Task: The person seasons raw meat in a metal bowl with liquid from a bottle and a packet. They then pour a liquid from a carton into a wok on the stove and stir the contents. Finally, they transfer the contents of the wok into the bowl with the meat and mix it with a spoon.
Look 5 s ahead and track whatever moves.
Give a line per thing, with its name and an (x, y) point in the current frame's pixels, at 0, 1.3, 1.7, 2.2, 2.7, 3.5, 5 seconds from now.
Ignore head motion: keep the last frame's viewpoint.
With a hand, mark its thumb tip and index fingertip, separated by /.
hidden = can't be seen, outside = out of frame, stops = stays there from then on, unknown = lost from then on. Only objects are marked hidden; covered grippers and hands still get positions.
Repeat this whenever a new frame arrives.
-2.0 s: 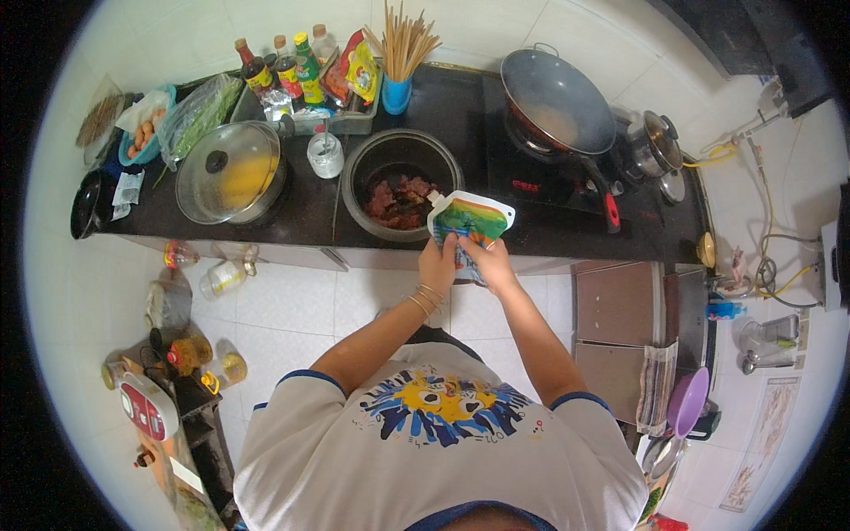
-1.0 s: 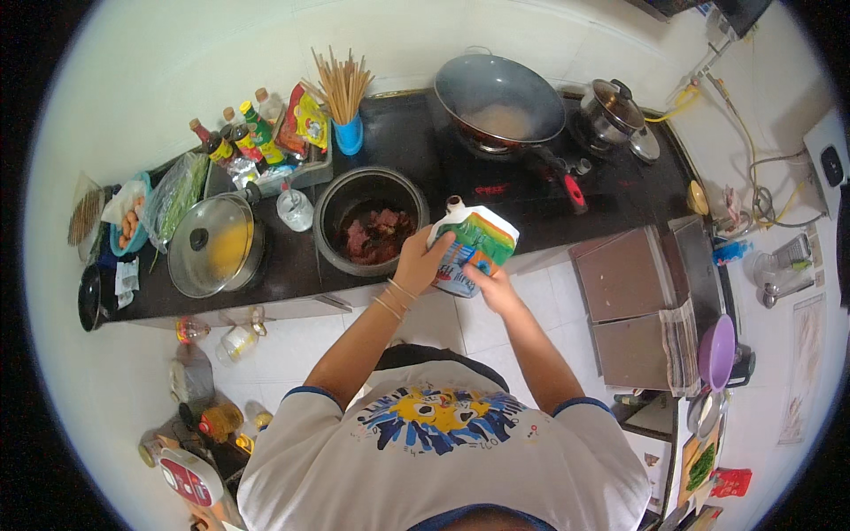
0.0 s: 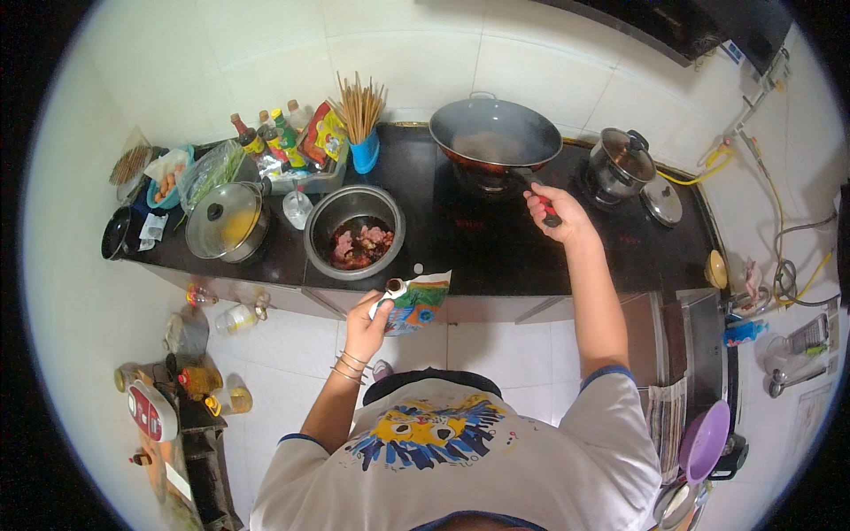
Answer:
green and blue spouted pouch: (416, 301) (408, 295) (399, 295) (396, 293) (394, 293) (405, 293) (408, 299)
left hand: (390, 303)/(391, 306) (384, 296)/(386, 296) (375, 296)/(378, 297) (373, 295)/(375, 293) (372, 293)/(375, 291) (383, 294)/(385, 293) (386, 305)/(389, 304)
right hand: (534, 184)/(530, 194) (516, 223)/(518, 229) (517, 217)/(522, 223) (525, 200)/(526, 205) (522, 201)/(525, 207) (513, 216)/(509, 224) (539, 204)/(546, 220)

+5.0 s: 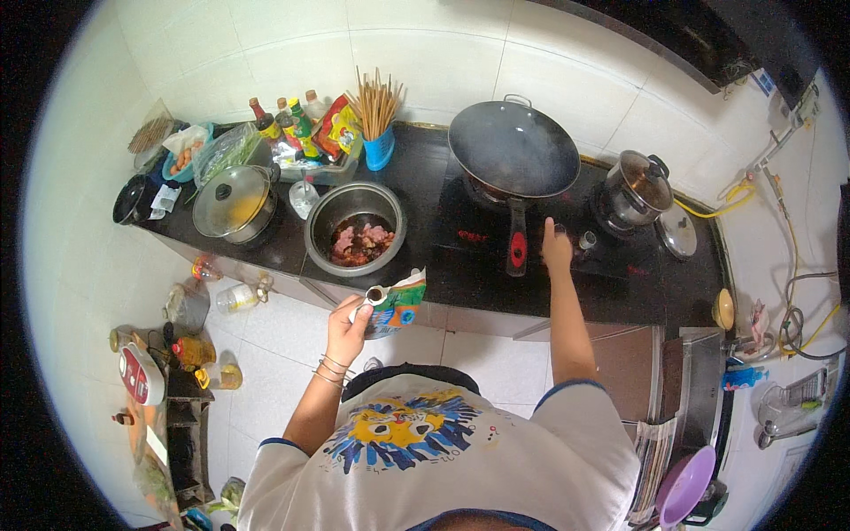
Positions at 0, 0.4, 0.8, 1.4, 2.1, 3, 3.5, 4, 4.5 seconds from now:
green and blue spouted pouch: (394, 303) (403, 302) (396, 302) (388, 296) (386, 293) (402, 295) (419, 299) (441, 281) (463, 232)
black wok with red handle: (514, 150) (514, 147) (515, 146) (517, 144) (514, 132) (512, 149) stops
left hand: (371, 306)/(375, 306) (381, 303)/(385, 304) (372, 303)/(376, 301) (366, 296)/(369, 296) (363, 295)/(367, 293) (379, 295)/(381, 295) (395, 296)/(397, 294) (408, 267)/(413, 265) (441, 196)/(454, 209)
right hand: (547, 220)/(553, 238) (513, 220)/(520, 228) (514, 223)/(522, 231) (517, 222)/(524, 231) (509, 222)/(515, 231) (511, 237)/(512, 244) (539, 220)/(512, 235) (567, 238)/(566, 226) (454, 258)/(467, 232)

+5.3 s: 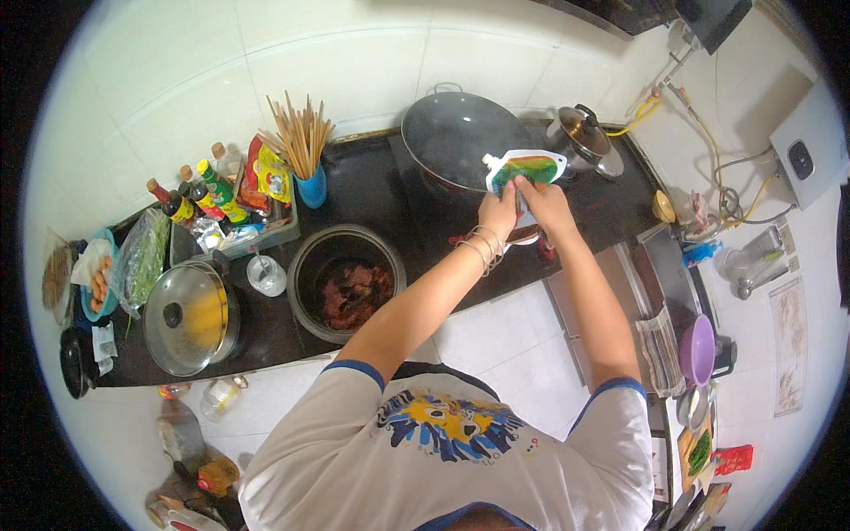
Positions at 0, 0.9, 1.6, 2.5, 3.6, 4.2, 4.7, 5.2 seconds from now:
green and blue spouted pouch: (525, 186) (526, 152) (525, 147) (533, 148) (539, 135) (513, 167) (336, 329) (305, 380)
left hand: (512, 181)/(511, 199) (510, 156)/(524, 166) (512, 152)/(525, 162) (521, 137)/(507, 151) (523, 122)/(508, 123) (501, 161)/(480, 156) (310, 347)/(306, 340) (294, 386)/(284, 379)
right hand: (521, 179)/(524, 192) (518, 152)/(528, 162) (519, 150)/(531, 158) (540, 137)/(529, 144) (553, 132)/(538, 132) (518, 180)/(504, 168) (362, 332)/(352, 316) (429, 295)/(421, 284)

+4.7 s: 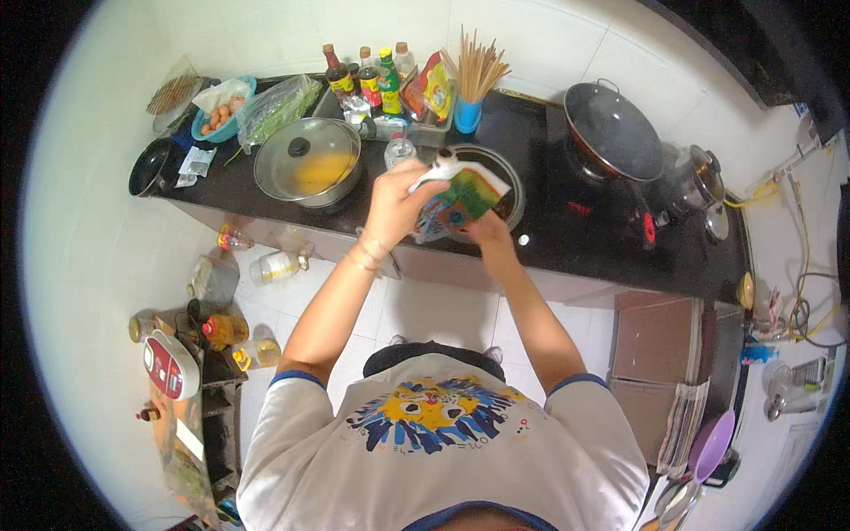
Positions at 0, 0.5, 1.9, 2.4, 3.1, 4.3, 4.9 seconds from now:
green and blue spouted pouch: (461, 198) (412, 222) (388, 217) (379, 207) (384, 212) (354, 213) (329, 204)
small white screw cap: (523, 239) (525, 241) (400, 188) (468, 204) hidden (350, 183) (328, 175)
left hand: (441, 188)/(440, 183) (398, 224)/(393, 213) (393, 201)/(387, 199) (379, 205)/(369, 206) (379, 214)/(371, 216) (348, 212)/(346, 207) (325, 198)/(324, 193)
right hand: (475, 220)/(471, 207) (526, 249)/(524, 236) (397, 186)/(403, 179) (473, 197)/(469, 204) (466, 192)/(470, 198) (347, 186)/(364, 182) (329, 177)/(343, 164)

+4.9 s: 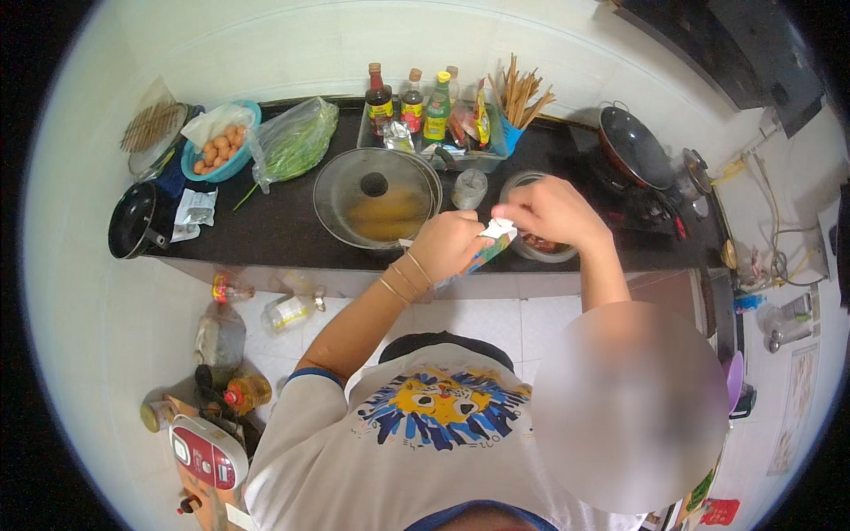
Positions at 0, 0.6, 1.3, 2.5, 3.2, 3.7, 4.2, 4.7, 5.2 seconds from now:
green and blue spouted pouch: (481, 250) (441, 201) (402, 120) (408, 135) stops
small white screw cap: (502, 223) (462, 157) hidden hidden hidden hidden hidden hidden hidden
left hand: (486, 245)/(475, 240) (447, 191)/(436, 187) (396, 104)/(388, 113) (714, 218)/(730, 189) (751, 193)/(759, 170) (756, 190)/(762, 169) (757, 189)/(764, 169) unknown
right hand: (507, 225)/(515, 211) (453, 165)/(469, 154) (511, 184)/(517, 184) (795, 206)/(804, 201) unknown

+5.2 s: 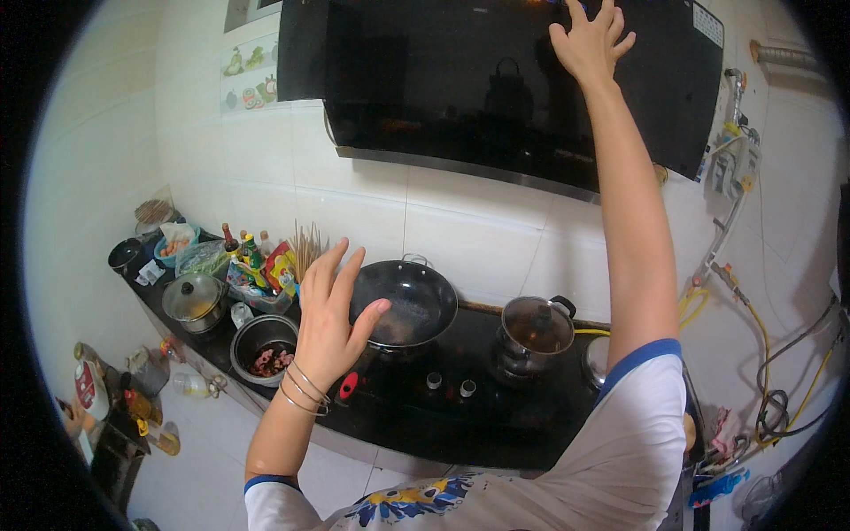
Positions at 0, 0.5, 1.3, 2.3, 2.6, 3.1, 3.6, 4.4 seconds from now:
right hand: (559, 29)/outside (567, 39)/(581, 5) (552, 30)/outside (548, 29)/outside (546, 29)/outside (554, 32)/outside (554, 49)/(573, 13) (551, 89)/(568, 51)

